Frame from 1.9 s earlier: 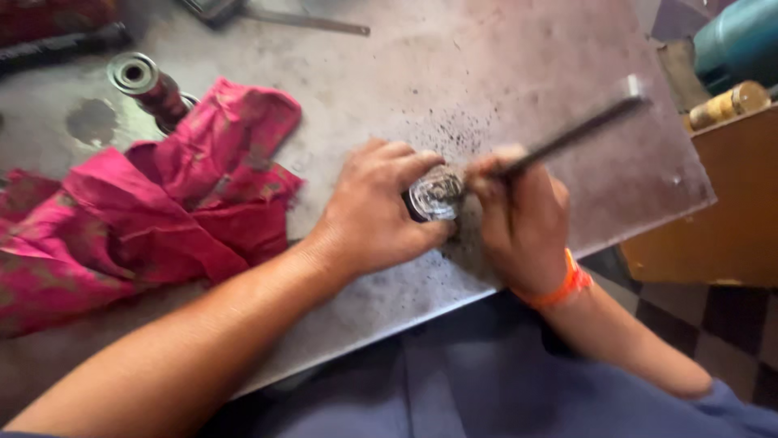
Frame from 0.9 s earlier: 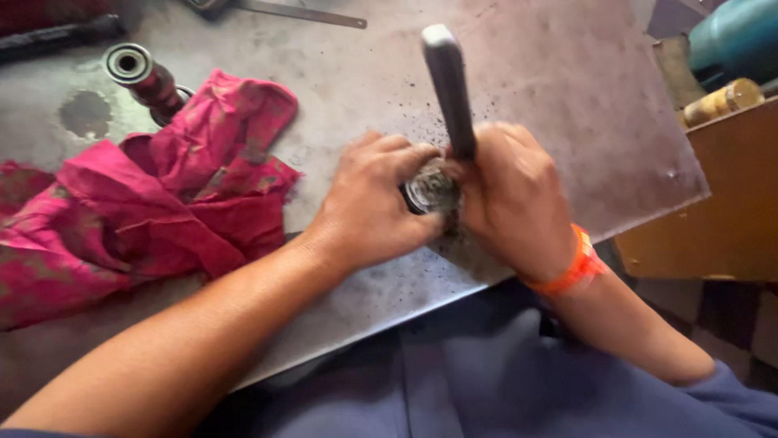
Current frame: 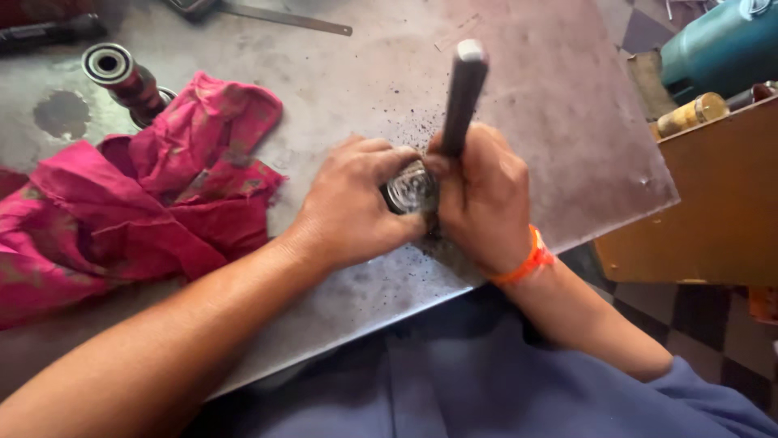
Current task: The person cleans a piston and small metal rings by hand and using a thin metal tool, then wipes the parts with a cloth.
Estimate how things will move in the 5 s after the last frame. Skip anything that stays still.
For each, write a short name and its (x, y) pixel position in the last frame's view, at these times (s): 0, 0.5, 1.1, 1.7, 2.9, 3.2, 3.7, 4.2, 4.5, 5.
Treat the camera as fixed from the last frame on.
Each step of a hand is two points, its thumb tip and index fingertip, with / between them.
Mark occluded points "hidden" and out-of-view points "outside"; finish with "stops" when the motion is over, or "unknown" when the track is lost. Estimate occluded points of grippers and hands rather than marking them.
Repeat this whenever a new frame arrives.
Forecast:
small metal piston: (410, 190) (409, 190) (369, 168) (360, 160) (365, 154) (365, 154) (365, 151) (378, 154) stops
long flat steel scraper: (458, 116) (552, 74) (555, 6) (548, 13) outside outside outside (530, 18) (487, 101) (469, 101)
left hand: (418, 216)/(418, 175) (419, 219)/(413, 161) (354, 183)/(373, 136) (348, 157)/(353, 141) (391, 203)/(350, 105) (383, 200)/(348, 107) (396, 194)/(336, 127) (403, 194)/(357, 123) (392, 189)/(376, 125) (395, 186)/(379, 117)
right hand: (438, 154)/(444, 154) (482, 114)/(480, 109) (531, 12)/(536, 15) (538, 11)/(540, 16) outside/(504, 9) outside/(509, 5) (495, 18)/(486, 18) (454, 77)/(447, 63) (421, 131)/(416, 119) (413, 133)/(406, 121)

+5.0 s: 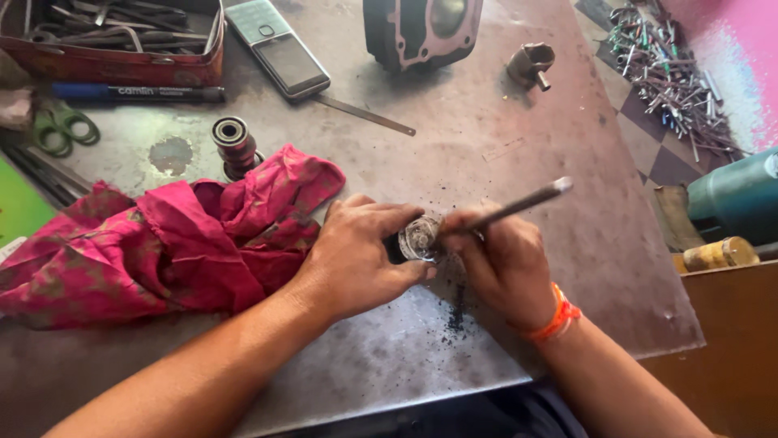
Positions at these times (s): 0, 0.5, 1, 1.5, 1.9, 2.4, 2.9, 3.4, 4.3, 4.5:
long flat steel scraper: (502, 212) (502, 206) (507, 210) (503, 201) (513, 184) (501, 193) (500, 198) (485, 214) (574, 163) (585, 163)
left hand: (431, 271)/(425, 211) (428, 271)/(421, 212) (426, 273)/(418, 215) (432, 272)/(422, 212) (433, 271)/(424, 219) (424, 272)/(415, 215) (424, 270)/(412, 211) (432, 272)/(430, 231) (430, 274)/(416, 215) (428, 283)/(429, 189)
right hand: (452, 229)/(448, 219) (451, 223)/(446, 217) (456, 221)/(452, 215) (455, 226)/(454, 218) (454, 212)/(450, 209) (452, 221)/(449, 214) (454, 217)/(451, 212) (440, 224)/(438, 217) (491, 191)/(490, 187) (511, 186)/(511, 181)

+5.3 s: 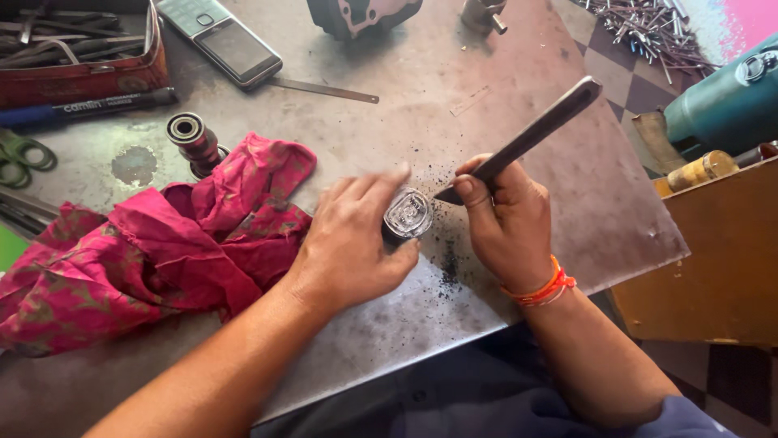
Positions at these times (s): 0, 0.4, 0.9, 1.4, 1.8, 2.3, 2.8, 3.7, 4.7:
long flat steel scraper: (517, 144) (508, 148) (498, 168) (519, 159) (500, 167) (505, 178) (500, 197) (481, 174) (487, 160)
left hand: (418, 244)/(404, 166) (415, 244)/(409, 173) (418, 242)/(400, 180) (419, 241)/(394, 184) (412, 246)/(400, 182) (410, 252)/(409, 190) (411, 256)/(404, 196) (404, 256)/(397, 192) (403, 253)/(401, 196)
right hand: (460, 176)/(464, 170) (452, 187)/(453, 180) (446, 200)/(448, 196) (458, 190)/(461, 184) (449, 196)/(452, 189) (449, 202)/(452, 194) (440, 211)/(440, 203) (432, 197)/(433, 193) (445, 192)/(445, 185)

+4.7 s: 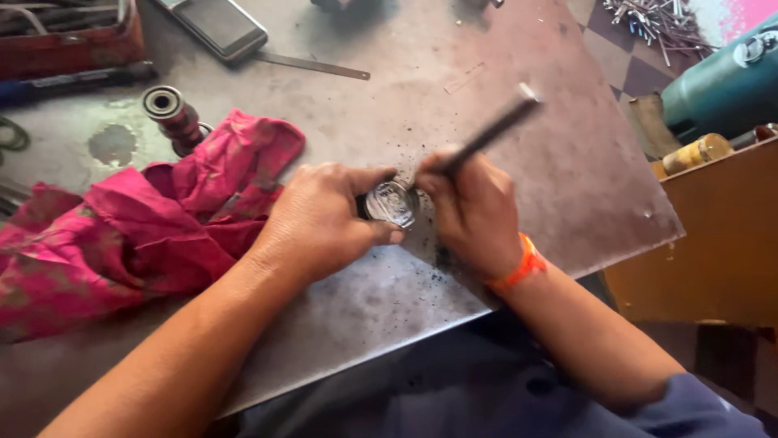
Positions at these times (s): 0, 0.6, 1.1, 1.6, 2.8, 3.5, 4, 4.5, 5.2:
long flat steel scraper: (475, 144) (486, 147) (492, 175) (485, 174) (496, 179) (493, 197) (503, 164) (496, 197) (479, 173)
left hand: (392, 239)/(389, 183) (405, 247)/(407, 185) (407, 249)/(398, 186) (398, 242)/(397, 184) (411, 240)/(388, 180) (409, 233)/(386, 179) (413, 236)/(396, 178) (406, 240)/(393, 187) (408, 237)/(393, 183)
right hand: (433, 177)/(433, 170) (433, 178)/(435, 173) (439, 188)/(438, 182) (437, 190)/(437, 185) (442, 191)/(444, 185) (441, 204)/(440, 201) (447, 186)/(450, 182) (442, 198)/(442, 195) (441, 199)/(443, 193)

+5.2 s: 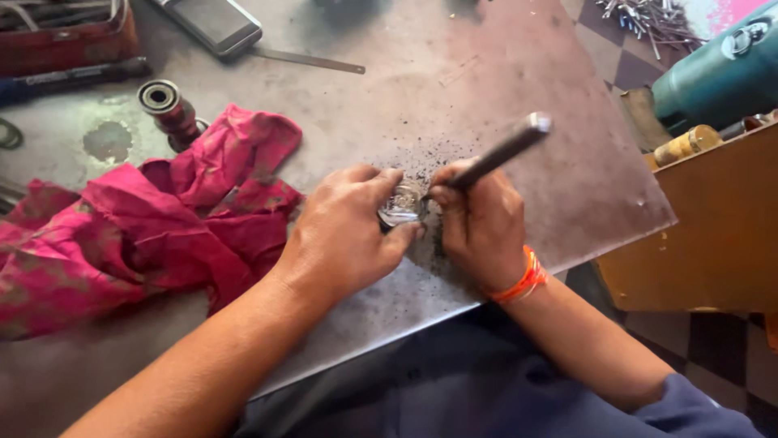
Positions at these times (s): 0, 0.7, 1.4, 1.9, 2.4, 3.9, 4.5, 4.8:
small metal piston: (402, 204) (407, 204) (408, 207) (406, 206) (402, 206) (388, 161) (387, 111) (380, 117)
long flat steel scraper: (485, 162) (495, 166) (492, 187) (495, 158) (489, 135) (575, 33) (564, 32) (551, 36)
left hand: (413, 228)/(397, 174) (416, 225)/(401, 171) (415, 234)/(400, 177) (416, 232)/(399, 177) (415, 230)/(395, 176) (391, 183)/(374, 123) (391, 144)/(393, 67) (397, 157)/(375, 86)
right hand: (446, 189)/(449, 183) (439, 184)/(441, 176) (443, 191)/(448, 187) (455, 188)/(454, 181) (453, 176)/(456, 169) (532, 53)/(530, 59) (522, 47)/(521, 50) (518, 51)/(518, 56)

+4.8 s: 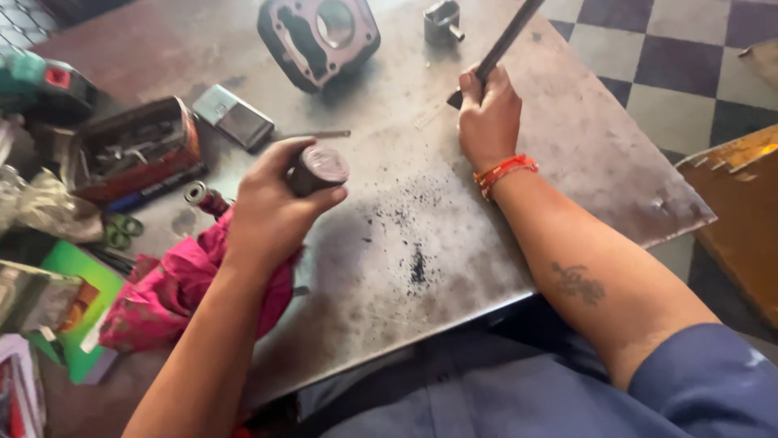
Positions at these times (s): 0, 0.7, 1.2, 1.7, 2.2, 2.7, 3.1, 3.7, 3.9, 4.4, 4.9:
small metal piston: (319, 170) (299, 170) (291, 174) (279, 181) stops
long flat steel scraper: (496, 51) (352, 273) (416, 174) (404, 153) (419, 157) (427, 157) (452, 216) (399, 205) (432, 161) (441, 169) (401, 160)
left hand: (339, 197)/(312, 149) (312, 168)/(291, 152) (310, 171)/(279, 156) (296, 176)/(268, 162) (302, 176)/(272, 163) (302, 178)/(271, 164) (304, 183)/(274, 168) (299, 182)/(272, 165) (302, 180)/(270, 164) (304, 179)/(275, 163) (305, 181)/(276, 164)
right hand: (468, 74)/(471, 77) (325, 312)/(328, 299) (380, 208)/(386, 203) (377, 187)/(386, 182) (395, 202)/(401, 195) (412, 201)/(414, 192) (436, 240)/(431, 232) (387, 234)/(383, 224) (407, 207)/(410, 196) (417, 207)/(415, 194) (383, 202)/(386, 193)

